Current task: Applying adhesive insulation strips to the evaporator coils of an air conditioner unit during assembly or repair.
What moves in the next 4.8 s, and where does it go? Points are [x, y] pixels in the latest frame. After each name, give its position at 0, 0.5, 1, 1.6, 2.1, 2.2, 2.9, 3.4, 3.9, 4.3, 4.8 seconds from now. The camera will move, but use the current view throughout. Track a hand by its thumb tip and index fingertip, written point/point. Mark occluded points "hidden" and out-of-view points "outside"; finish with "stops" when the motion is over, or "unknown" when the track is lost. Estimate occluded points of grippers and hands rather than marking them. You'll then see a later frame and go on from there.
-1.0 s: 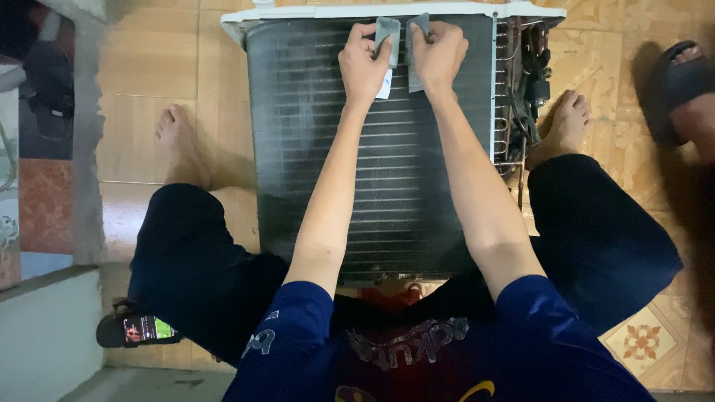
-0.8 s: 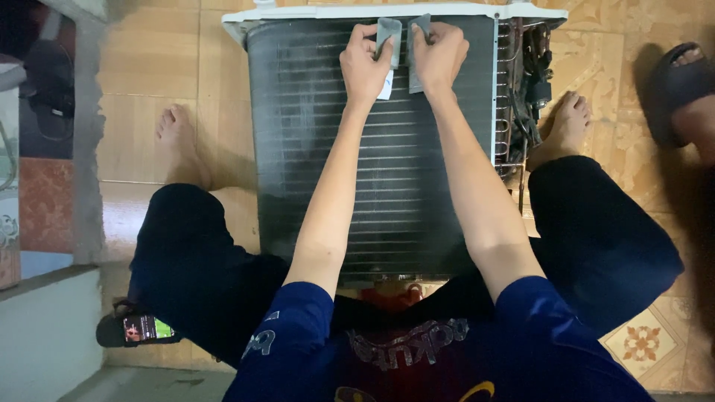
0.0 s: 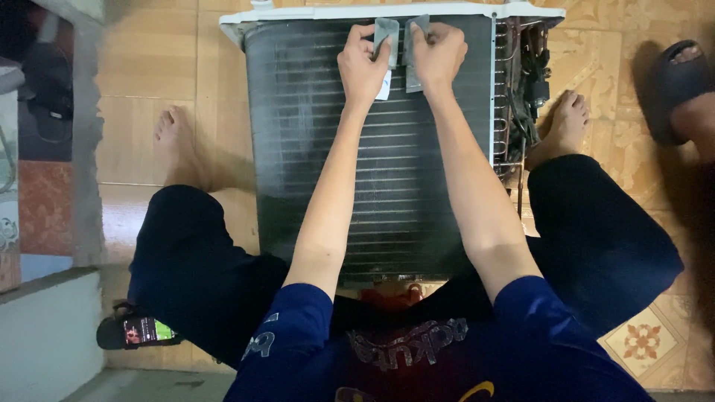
grey insulation strip with white end: [385, 56] [386, 56] [386, 56] [387, 55] [387, 56] [387, 56] [392, 56] [379, 70] [373, 58] [378, 76] [392, 63]
grey insulation strip: [414, 54] [415, 53] [415, 53] [416, 53] [416, 53] [416, 54] [420, 60] [441, 64] [449, 58] [434, 69] [437, 61]
left hand: [387, 43]/[377, 32] [387, 42]/[376, 31] [387, 41]/[377, 31] [388, 42]/[377, 31] [388, 43]/[378, 32] [389, 43]/[380, 33] [393, 41]/[383, 23] [397, 32]/[386, 25] [365, 64]/[351, 42] [398, 75]/[382, 36] [412, 75]/[410, 75]
right hand: [418, 27]/[424, 47] [420, 27]/[426, 45] [419, 26]/[425, 46] [420, 26]/[423, 41] [419, 27]/[425, 36] [420, 28]/[425, 43] [422, 31]/[425, 44] [442, 30]/[440, 30] [474, 42]/[466, 53] [439, 75]/[450, 67] [424, 81]/[425, 79]

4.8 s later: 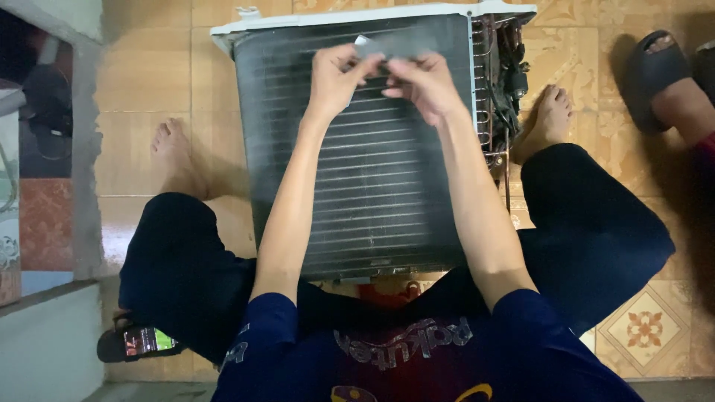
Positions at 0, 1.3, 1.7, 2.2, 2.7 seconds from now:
grey insulation strip: [402, 46] [435, 23] [423, 32] [416, 46] [414, 40]
left hand: [378, 59]/[378, 60] [400, 48]/[388, 18] [396, 52]/[390, 16] [394, 52]/[391, 12] [392, 56]/[391, 15]
right hand: [391, 64]/[393, 64] [416, 20]/outside [403, 38]/[420, 12] [397, 54]/[415, 30] [394, 52]/[412, 23]

